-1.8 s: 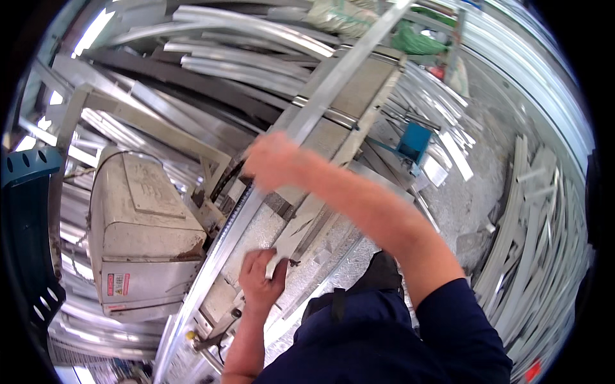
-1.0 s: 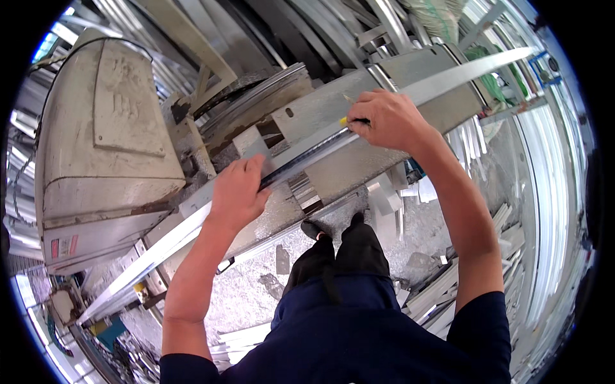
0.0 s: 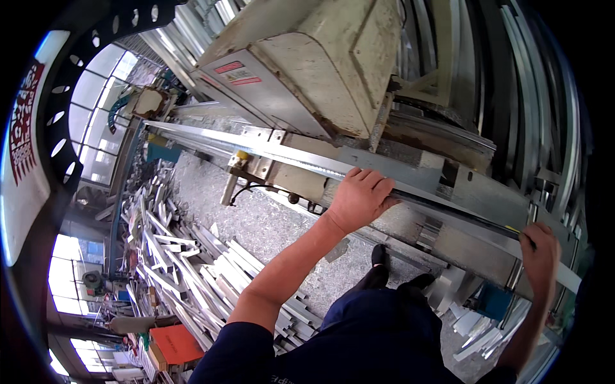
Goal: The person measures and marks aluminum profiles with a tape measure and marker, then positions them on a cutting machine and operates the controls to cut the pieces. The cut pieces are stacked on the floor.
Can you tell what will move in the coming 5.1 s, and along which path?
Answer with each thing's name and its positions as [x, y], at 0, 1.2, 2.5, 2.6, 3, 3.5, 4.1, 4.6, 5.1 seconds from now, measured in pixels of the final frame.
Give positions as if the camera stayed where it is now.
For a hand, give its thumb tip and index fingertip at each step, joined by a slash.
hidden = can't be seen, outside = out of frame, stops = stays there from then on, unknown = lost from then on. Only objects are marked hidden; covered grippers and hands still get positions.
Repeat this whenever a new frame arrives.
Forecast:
blue tape measure: [527, 238] [516, 245] [528, 252] stops
marker pen: [530, 243] [519, 245] [501, 224] stops
left hand: [396, 202]/[390, 185] [489, 279]/[505, 261] [496, 282]/[508, 266] [497, 280]/[509, 264] [494, 282]/[506, 267] [496, 280]/[507, 265] [494, 281]/[507, 267] stops
right hand: [526, 236]/[527, 235] [518, 245]/[520, 244] [492, 225]/[491, 221] stops

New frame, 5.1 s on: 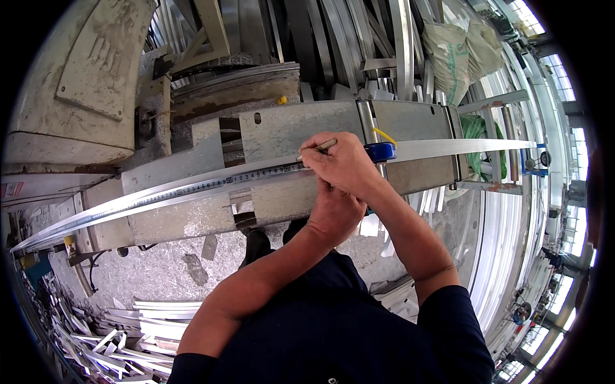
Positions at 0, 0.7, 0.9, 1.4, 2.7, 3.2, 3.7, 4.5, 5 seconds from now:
long aluminum profile: [216, 175] [216, 175] [216, 175] [216, 175] [216, 175] [216, 175] [216, 175] [44, 228] [43, 223]
blue tape measure: [381, 152] [365, 169] [338, 211] [241, 271] [115, 299] [105, 291] [95, 281] [108, 280] [115, 280]
marker pen: [322, 147] [373, 177] [348, 217] [254, 276] hidden [97, 302] [88, 283] hidden hidden
left hand: [356, 203]/[362, 182] [335, 227]/[335, 210] [245, 232]/[262, 217] [127, 260]/[134, 255] [100, 295]/[103, 291] [99, 290]/[101, 289] [95, 271]/[97, 272] [38, 228]/[44, 224] [31, 225]/[35, 227]
right hand: [309, 154]/[307, 153] [365, 174]/[362, 164] [335, 217]/[332, 207] [242, 274]/[232, 267] [115, 330]/[106, 320] [102, 310]/[96, 302] [92, 290]/[89, 281] [118, 283]/[124, 279] [112, 274]/[115, 274]

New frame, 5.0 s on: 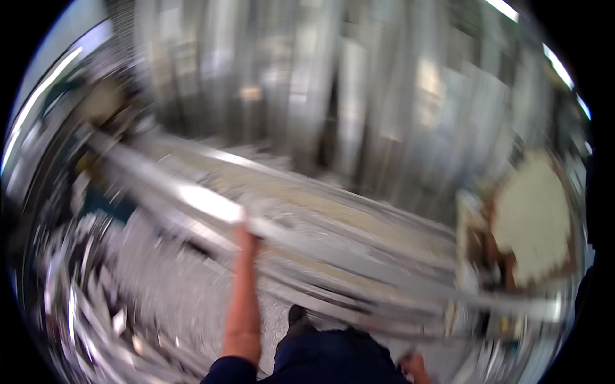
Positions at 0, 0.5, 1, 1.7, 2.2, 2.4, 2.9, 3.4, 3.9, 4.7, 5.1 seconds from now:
long aluminum profile: [298, 242] [395, 262] [434, 258] [400, 240] [429, 252] [434, 253] stops
blue tape measure: [406, 365] [364, 365] [365, 382] outside outside [420, 383] outside outside [421, 382] outside outside
marker pen: hidden [367, 363] [371, 379] outside outside [422, 383] [425, 382] [427, 382] [426, 378] [425, 381] [422, 383]
left hand: [245, 212]/[242, 219] [228, 189]/[217, 184] [425, 278]/[428, 258] [422, 279]/[432, 257] [475, 288]/[473, 271] [477, 288]/[475, 272] stops
right hand: [397, 358]/[399, 359] [359, 360]/[363, 362] [366, 376]/[367, 377] outside outside [420, 381]/[421, 382] [423, 379]/[423, 381] [425, 379]/[425, 381] [424, 376]/[424, 377] [422, 378]/[422, 380] [420, 381]/[420, 382]

